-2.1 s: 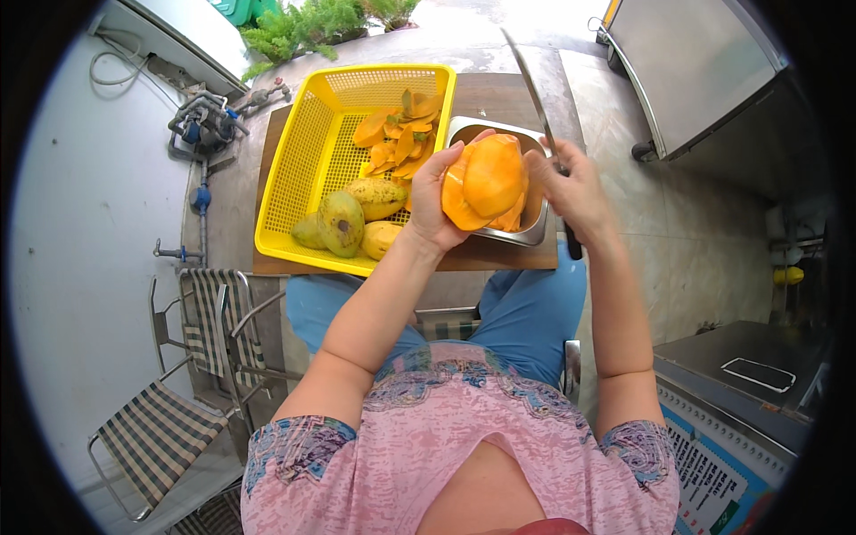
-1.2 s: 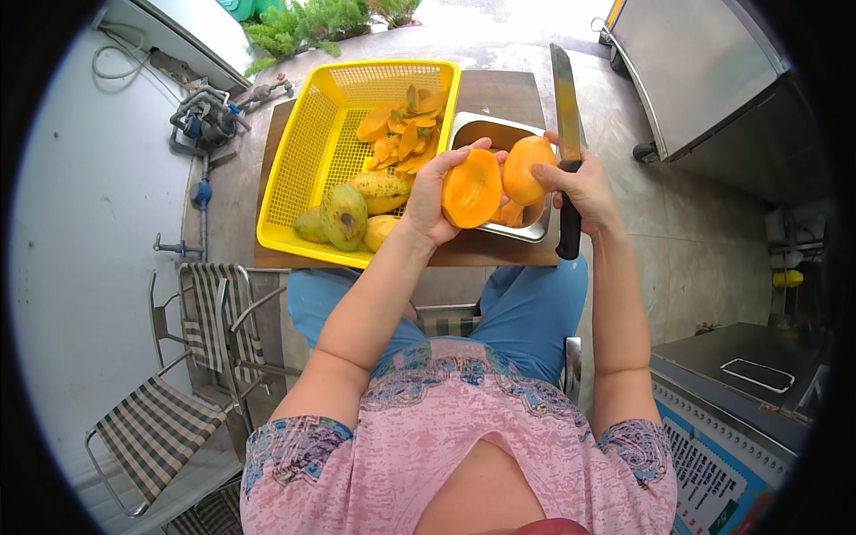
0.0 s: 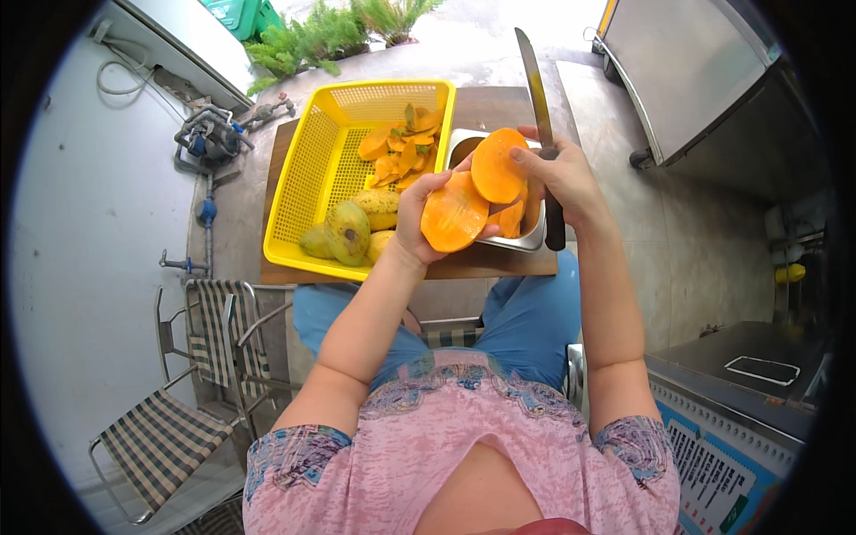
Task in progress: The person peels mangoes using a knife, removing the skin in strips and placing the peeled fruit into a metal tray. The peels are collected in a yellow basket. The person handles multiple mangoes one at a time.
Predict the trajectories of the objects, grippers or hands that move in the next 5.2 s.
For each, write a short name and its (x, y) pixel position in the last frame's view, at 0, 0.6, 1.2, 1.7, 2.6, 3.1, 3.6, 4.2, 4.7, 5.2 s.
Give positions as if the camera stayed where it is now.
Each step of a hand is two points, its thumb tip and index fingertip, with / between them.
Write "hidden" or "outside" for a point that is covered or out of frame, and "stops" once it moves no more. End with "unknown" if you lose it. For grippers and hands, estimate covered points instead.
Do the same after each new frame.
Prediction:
large knife with black handle: (546, 134) (554, 151) (516, 165) (500, 153) (494, 193) (491, 215) (499, 212) (518, 212) (517, 199) (521, 160)
peeled orange mango: (453, 213) (460, 223) (455, 163) (448, 156) (451, 150) (459, 158) (480, 173) (476, 183) (462, 187) (468, 198)
broad oval mango slice: (499, 165) (504, 202) stops
left hand: (441, 170)/(485, 156) (458, 186)/(479, 187) (424, 133)/(450, 119) (420, 125)/(460, 105) (423, 128)/(457, 105) (434, 131)/(470, 107) (451, 144)/(488, 123) (444, 151)/(489, 132) (443, 160)/(481, 138) (441, 166)/(482, 151)
right hand: (511, 149)/(522, 135) (538, 165)/(546, 146) (526, 198)/(521, 177) (521, 212)/(523, 180) unknown

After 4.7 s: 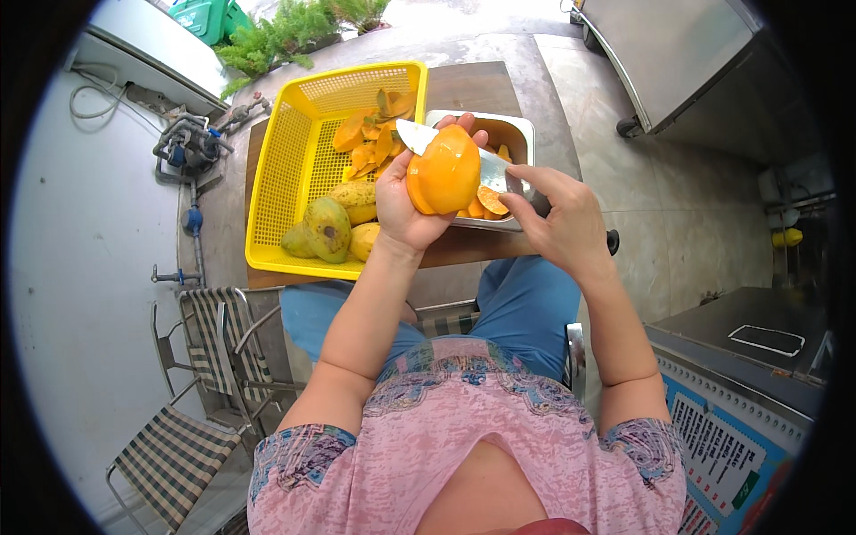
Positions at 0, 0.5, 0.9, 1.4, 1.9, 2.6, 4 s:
large knife with black handle: (500, 179) (502, 137) (484, 135) (535, 130) (438, 106) (512, 127) (490, 117)
broad oval mango slice: (452, 166) (450, 177) (455, 156) (493, 155) (425, 151) (486, 154) (498, 188)
left hand: (418, 144)/(457, 117) (416, 151)/(459, 131) (444, 157)/(446, 122) (416, 143)/(445, 114) (421, 146)/(456, 127) (439, 156)/(452, 143) (426, 133)/(426, 116)
right hand: (507, 197)/(514, 171) (506, 155)/(517, 131) (456, 167)/(479, 154) (496, 160)/(506, 139) (461, 155)/(470, 108) (487, 154)/(499, 130) (481, 148)/(484, 126)

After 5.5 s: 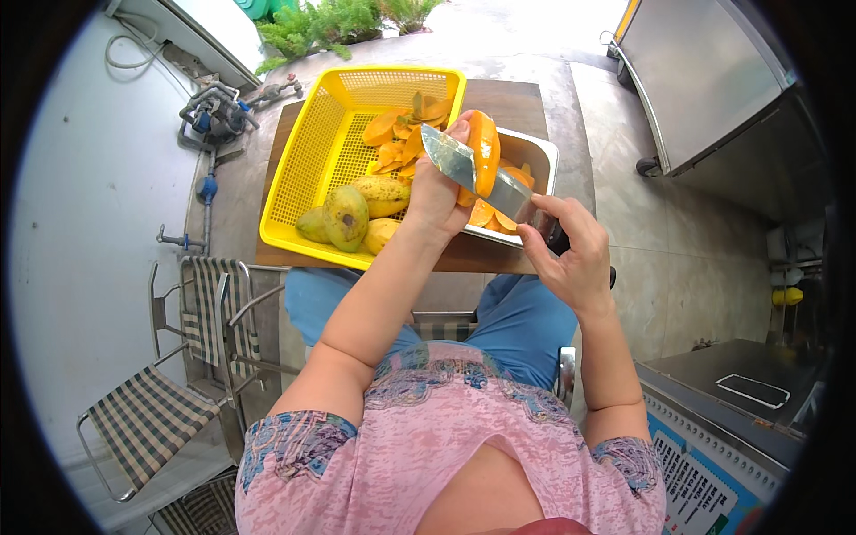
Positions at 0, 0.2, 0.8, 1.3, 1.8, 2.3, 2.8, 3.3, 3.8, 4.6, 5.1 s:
large knife with black handle: (511, 198) (511, 183) (512, 181) (522, 186) (548, 156) (549, 154) (482, 219) (476, 201) (488, 202) (498, 212) (499, 189)
peeled orange mango: (479, 158) (488, 165) (479, 178) (465, 186) (440, 176) (460, 167) (456, 145) (469, 144) (461, 140) (465, 153) (488, 170)
narrow mango slice: (486, 154) (502, 158) (501, 168) (522, 174) (545, 167) (510, 204) stops
narrow mango slice: hidden hidden hidden hidden hidden hidden hidden hidden (470, 154) (469, 163) (497, 173)
left hand: (461, 125)/(478, 116) (468, 129)/(485, 121) (470, 136)/(487, 128) (464, 139)/(485, 133) (432, 144)/(471, 140) (444, 136)/(474, 128) (435, 121)/(450, 117) (450, 120)/(458, 113) (449, 122)/(459, 112) (453, 128)/(467, 119) (478, 135)/(494, 127)
right hand: (522, 226)/(537, 200) (519, 215)/(534, 189) (520, 211)/(533, 188) (534, 214)/(542, 194) (551, 180)/(568, 157) (551, 192)/(568, 173) (499, 254)/(513, 226) (492, 234)/(510, 207) (501, 232)/(519, 204) (511, 240)/(525, 211) (512, 224)/(528, 196)

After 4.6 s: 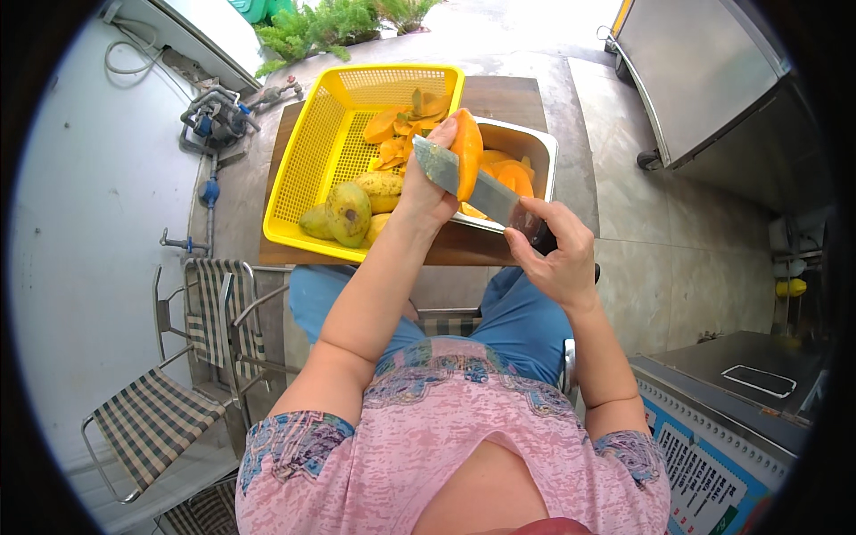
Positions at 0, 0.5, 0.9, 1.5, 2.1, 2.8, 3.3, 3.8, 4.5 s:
large knife with black handle: (498, 203) (498, 180) (511, 190) (521, 147) (548, 138) (528, 157) (487, 169) (522, 150) (363, 131)
peeled orange mango: (464, 147) (488, 164) (469, 180) (468, 177) (409, 148) (421, 110) stops
green mango: (348, 213) (348, 213) (348, 213) (348, 213) (348, 213) (348, 213) (347, 206) (321, 172) (296, 177)
narrow mango slice: (468, 158) (496, 167) (484, 167) (508, 159) (507, 188) (507, 188) (507, 188) (507, 188) hidden
left hand: (451, 122)/(465, 114) (476, 128)/(491, 120) (473, 131)/(493, 126) (467, 145)/(493, 144) (392, 115)/(425, 114) (394, 91)/(385, 92) (369, 227)/(342, 184) (322, 163)/(330, 138) (301, 193)/(326, 141)
right hand: (511, 231)/(525, 201) (512, 214)/(527, 186) (523, 215)/(535, 191) (531, 175)/(543, 153) (557, 181)/(566, 163) (541, 198)/(550, 180) (502, 213)/(511, 192) (528, 197)/(540, 175) (384, 179)/(390, 150)

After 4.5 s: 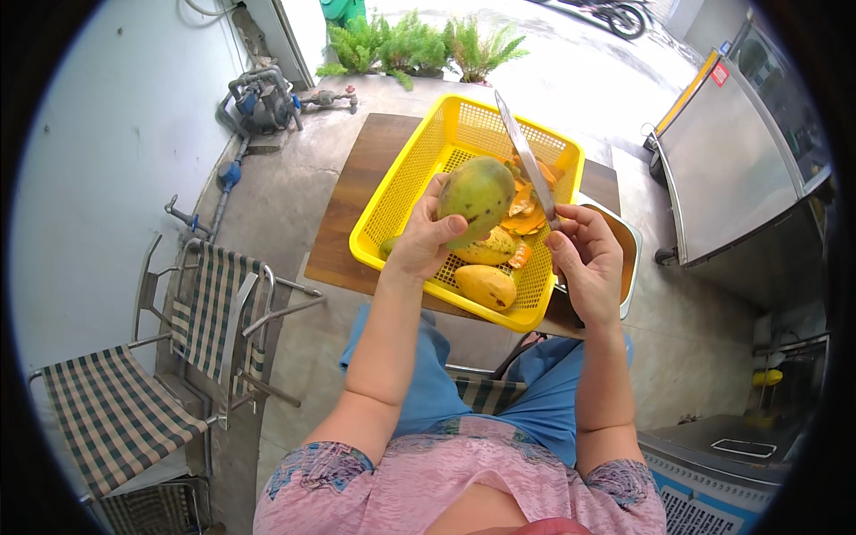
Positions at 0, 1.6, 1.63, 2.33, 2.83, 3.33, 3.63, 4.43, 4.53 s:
large knife with black handle: (538, 181) (488, 250) (489, 250) (494, 244) (493, 237) (503, 234) (510, 237) (506, 233) (512, 243)
green mango: (475, 201) (464, 203) (464, 203) (476, 197) (487, 200) (494, 202) (485, 197) (491, 196) (480, 195)
strip of green mango peel: hidden hidden hidden hidden (487, 212) (489, 225) (473, 226) (476, 235) (465, 239)
left hand: (463, 220)/(470, 171) (421, 182)/(460, 182) (424, 181)/(462, 182) (438, 179)/(479, 180) (440, 182)/(478, 182) (450, 186)/(488, 185) (433, 183)/(473, 179) (437, 181)/(481, 174) (439, 178)/(480, 172)
right hand: (550, 236)/(556, 209) (507, 284)/(521, 253) (508, 282)/(522, 252) (511, 274)/(529, 243) (513, 267)/(530, 237) (519, 264)/(537, 232) (527, 269)/(544, 237) stops

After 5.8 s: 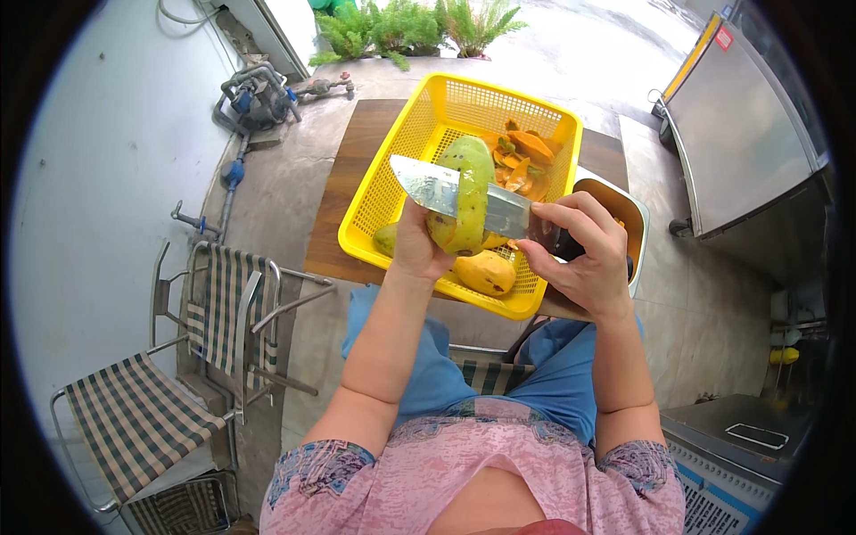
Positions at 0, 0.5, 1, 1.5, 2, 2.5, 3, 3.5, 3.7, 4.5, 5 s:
large knife with black handle: (500, 211) (497, 198) (509, 197) (489, 164) (516, 135) (476, 223) (483, 222) (485, 217) (490, 218) (495, 207) (488, 191)
green mango: (461, 194) (465, 205) (465, 220) (473, 225) (446, 175) (436, 173) (443, 171) (461, 185) (461, 188) (451, 204) (445, 215)
strip of green mango peel: (471, 207) (477, 209) (484, 213) (497, 214) (499, 272) stops
left hand: (409, 185)/(455, 162) (429, 201)/(457, 165) (442, 226)/(472, 168) (454, 238)/(478, 166) (410, 152)/(451, 145) (386, 156)/(429, 145) (399, 162)/(437, 148) (409, 170)/(448, 155) (402, 174)/(448, 155) (414, 183)/(446, 150) (402, 201)/(430, 149)
right hand: (522, 244)/(539, 211) (521, 233)/(537, 199) (536, 232)/(547, 203) (526, 194)/(521, 182) (530, 170)/(531, 150) (501, 255)/(507, 220) (506, 254)/(514, 218) (510, 251)/(518, 215) (512, 252)/(520, 214) (515, 239)/(523, 204) (509, 225)/(519, 197)

